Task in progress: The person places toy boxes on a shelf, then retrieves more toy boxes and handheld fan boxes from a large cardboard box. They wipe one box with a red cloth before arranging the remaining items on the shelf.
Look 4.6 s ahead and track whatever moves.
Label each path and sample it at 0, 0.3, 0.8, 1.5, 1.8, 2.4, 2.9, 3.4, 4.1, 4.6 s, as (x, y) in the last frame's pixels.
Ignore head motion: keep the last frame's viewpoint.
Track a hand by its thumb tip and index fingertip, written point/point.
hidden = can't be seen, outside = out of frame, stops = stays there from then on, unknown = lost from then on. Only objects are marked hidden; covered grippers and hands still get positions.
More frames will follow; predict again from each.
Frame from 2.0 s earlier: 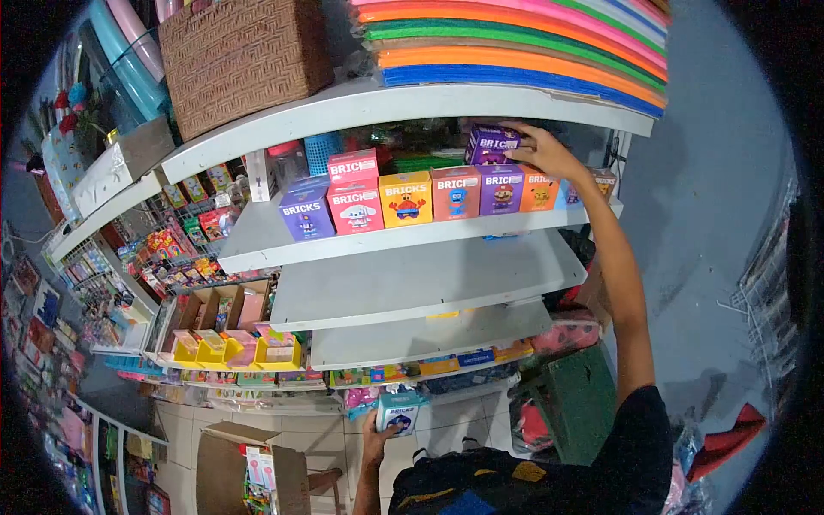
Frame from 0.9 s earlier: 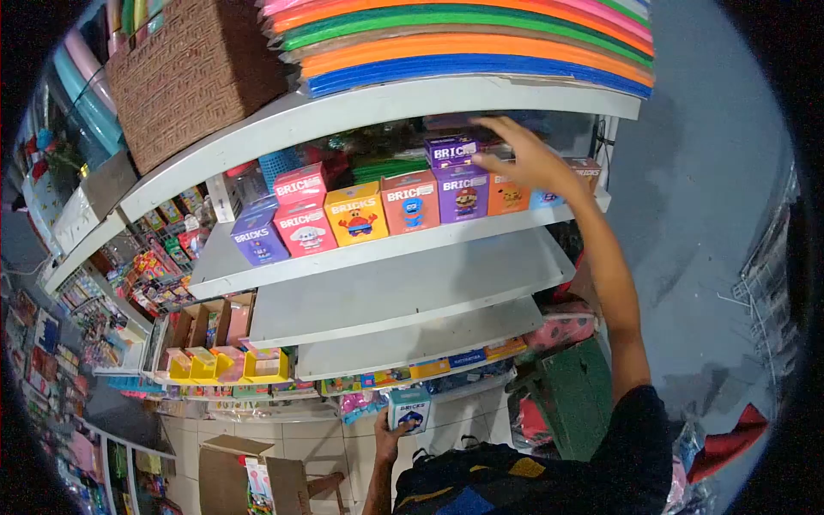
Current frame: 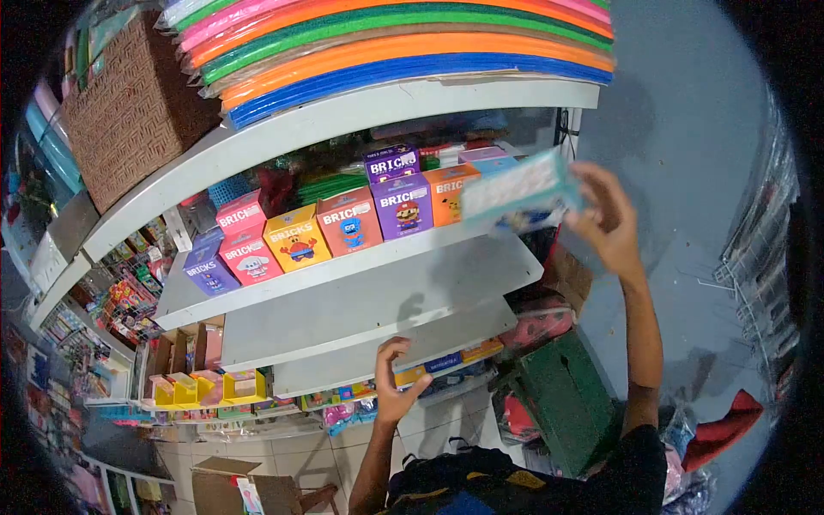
teal and white BRICKS box: (521, 193) (557, 132) (549, 132) (530, 142) (530, 142) (524, 143) stops
left hand: (431, 375)/(404, 345) (419, 378)/(402, 361) (428, 395)/(413, 383) (435, 405)/(422, 395) (441, 407)/(429, 396) (449, 407)/(438, 396) (454, 414)/(441, 398) (450, 420)/(436, 404) outside outside
right hand: (567, 220)/(572, 170) (589, 153)/(599, 122) (572, 141)/(573, 115) (547, 142)/(541, 122) (549, 143)/(539, 124) (545, 143)/(532, 123) (538, 177)/(536, 139) (570, 151)/(551, 128) (476, 406)/(480, 407) (473, 427)/(481, 429)

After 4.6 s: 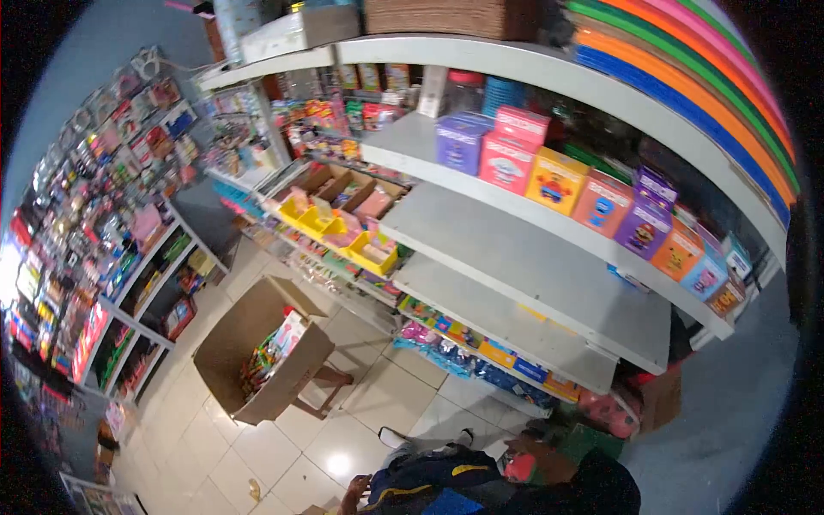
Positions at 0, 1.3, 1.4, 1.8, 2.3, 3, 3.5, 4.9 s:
small black toy box: hidden hidden hidden hidden hidden (248, 375) (208, 364) (350, 359)
left hand: (372, 473)/(369, 476) (281, 455)/(274, 461) (254, 432)/(244, 442) (237, 403)/(230, 411) (231, 401)/(229, 411) (227, 408)/(220, 414) (214, 370)/(203, 362) (350, 381)/(353, 349)
right hand: (502, 438)/(504, 444) (282, 347)/(291, 348) (275, 340)/(283, 341) (281, 351)/(282, 350) (259, 396)/(253, 390) (252, 380)/(248, 369) (222, 364)/(202, 359) (347, 377)/(355, 351)

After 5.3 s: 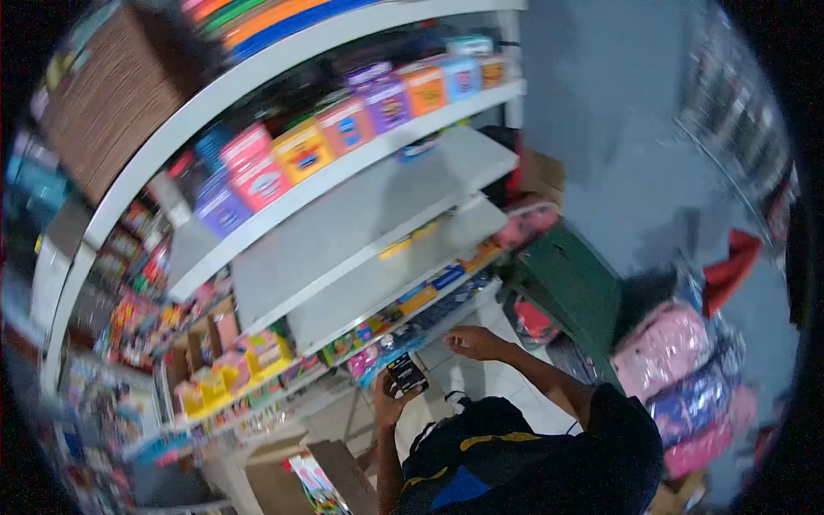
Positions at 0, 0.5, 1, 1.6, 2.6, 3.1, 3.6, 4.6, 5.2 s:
small black toy box: (406, 375) (471, 392) (538, 372) (613, 317) (638, 282) (620, 288) (616, 294) (584, 314) (595, 323)
red cloth: (730, 270) (730, 270) (729, 266) (771, 264) (649, 322) (648, 325) (623, 306) (745, 248) (763, 240)
left hand: (418, 390)/(395, 368) (472, 409)/(469, 379) (545, 388)/(538, 360) (615, 338)/(608, 303) (642, 303)/(645, 261) (626, 306)/(618, 278) (615, 285)/(609, 281) (584, 308)/(572, 306) (596, 316)/(586, 314)
right hand: (449, 352)/(446, 343) (643, 358)/(644, 352) (738, 270)/(753, 273) (789, 263)/(789, 253) (675, 307)/(671, 297) (666, 311)/(665, 298) (637, 310)/(644, 294) (760, 240)/(763, 231) (784, 230)/(783, 228)

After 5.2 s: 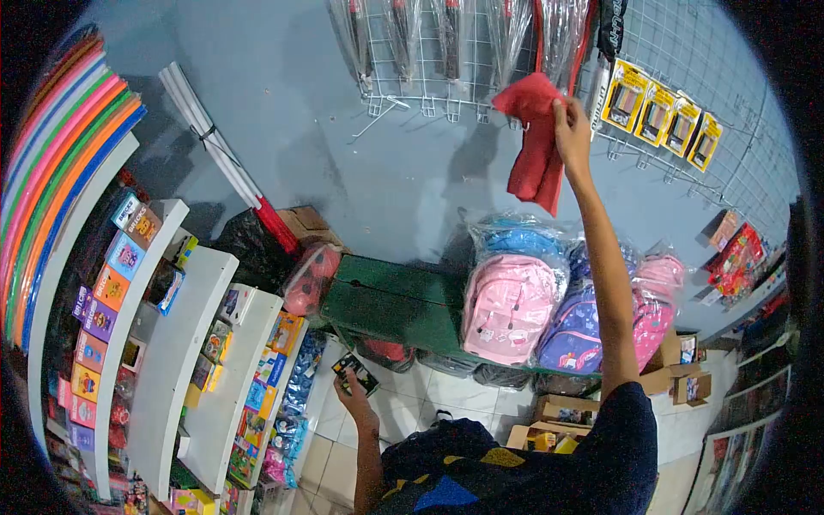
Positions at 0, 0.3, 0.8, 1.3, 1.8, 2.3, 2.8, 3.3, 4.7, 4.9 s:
small black toy box: (355, 375) (351, 375) (327, 367) (267, 362) (277, 349) (275, 350) (301, 334) (316, 312) (147, 193) (144, 196)
red cloth: (534, 138) (569, 171) (379, 368) (296, 340) (289, 328) (357, 302) (503, 236) (517, 251) hidden hidden
left hand: (346, 372)/(345, 369) (344, 375)/(343, 370) (337, 372)/(329, 359) (259, 368)/(277, 351) (271, 354)/(283, 345) (270, 354)/(277, 350) (294, 338)/(299, 337) (316, 323)/(311, 316) (263, 410)/(266, 409) (265, 409)/(269, 409)
right hand: (558, 102)/(559, 100) (608, 162)/(614, 157) (366, 345)/(366, 327) (283, 332)/(278, 319) (276, 315)/(273, 308) (356, 296)/(357, 291) (525, 222)/(529, 216) (513, 246)/(534, 241) (173, 203)/(164, 182) (169, 206)/(162, 186)

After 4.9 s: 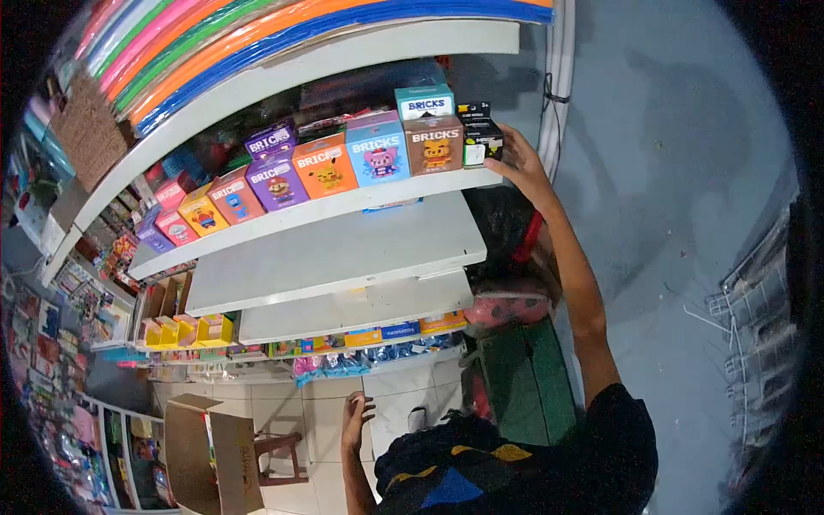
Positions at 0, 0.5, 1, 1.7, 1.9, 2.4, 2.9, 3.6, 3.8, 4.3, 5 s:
white box with pink handheld fan: hidden (212, 434) (212, 434) (212, 434) (212, 434) (212, 434) (212, 434) (212, 434) (212, 434) (218, 438) (158, 443)
left hand: (360, 399)/(362, 394) (367, 409)/(364, 404) (386, 426)/(372, 419) (361, 447)/(347, 443) (361, 457)/(353, 454) (368, 514)/outside outside (224, 503)/(208, 507) (217, 493)/(212, 493) (213, 491)/(210, 491) (189, 470)/(176, 466)
right hand: (487, 162)/(495, 126) (481, 166)/(494, 127) (479, 169)/(490, 134) (486, 165)/(497, 137) (495, 161)/(506, 135) (364, 373)/(362, 367) (364, 419)/(368, 416) (192, 436)/(196, 433) (214, 435)/(216, 424) (221, 432)/(220, 419) (159, 439)/(155, 429)

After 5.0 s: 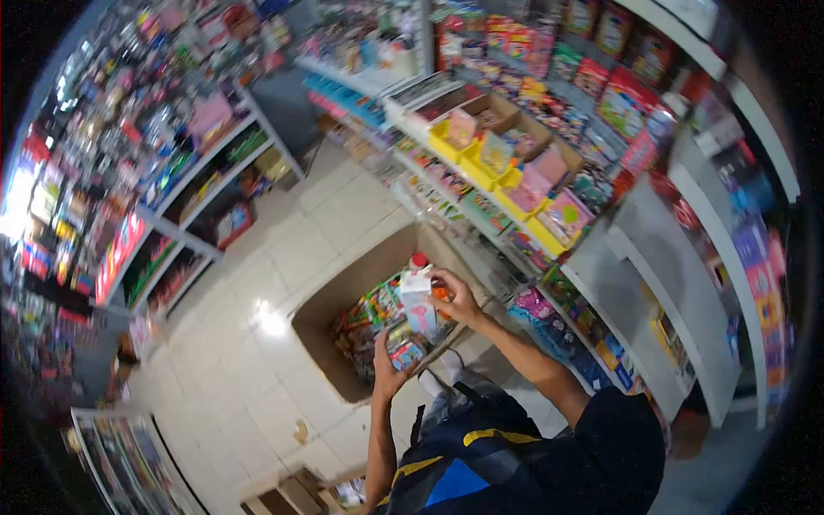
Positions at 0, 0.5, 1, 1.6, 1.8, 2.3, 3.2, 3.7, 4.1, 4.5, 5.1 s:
white box with pink handheld fan: (420, 301) (504, 298) (691, 170) (741, 182) (743, 186) (746, 193) (745, 198) stops
left hand: (418, 358)/(394, 333) (498, 332)/(501, 298) (672, 210)/(680, 171) (727, 210)/(730, 175) (726, 221)/(733, 182) (727, 229)/(735, 183) (724, 229)/(728, 193) (725, 233)/(728, 191) (682, 248)/(696, 199) (434, 325)/(423, 312) (408, 312)/(392, 291)
right hand: (427, 298)/(429, 276) (554, 311)/(559, 294) (536, 419)/(531, 417) (562, 404)/(558, 403) (567, 400)/(563, 400) (537, 408)/(533, 408) (541, 400)/(534, 400) (544, 400)/(538, 398) (546, 392)/(538, 392) (538, 384)/(530, 383) (522, 351)/(522, 352)

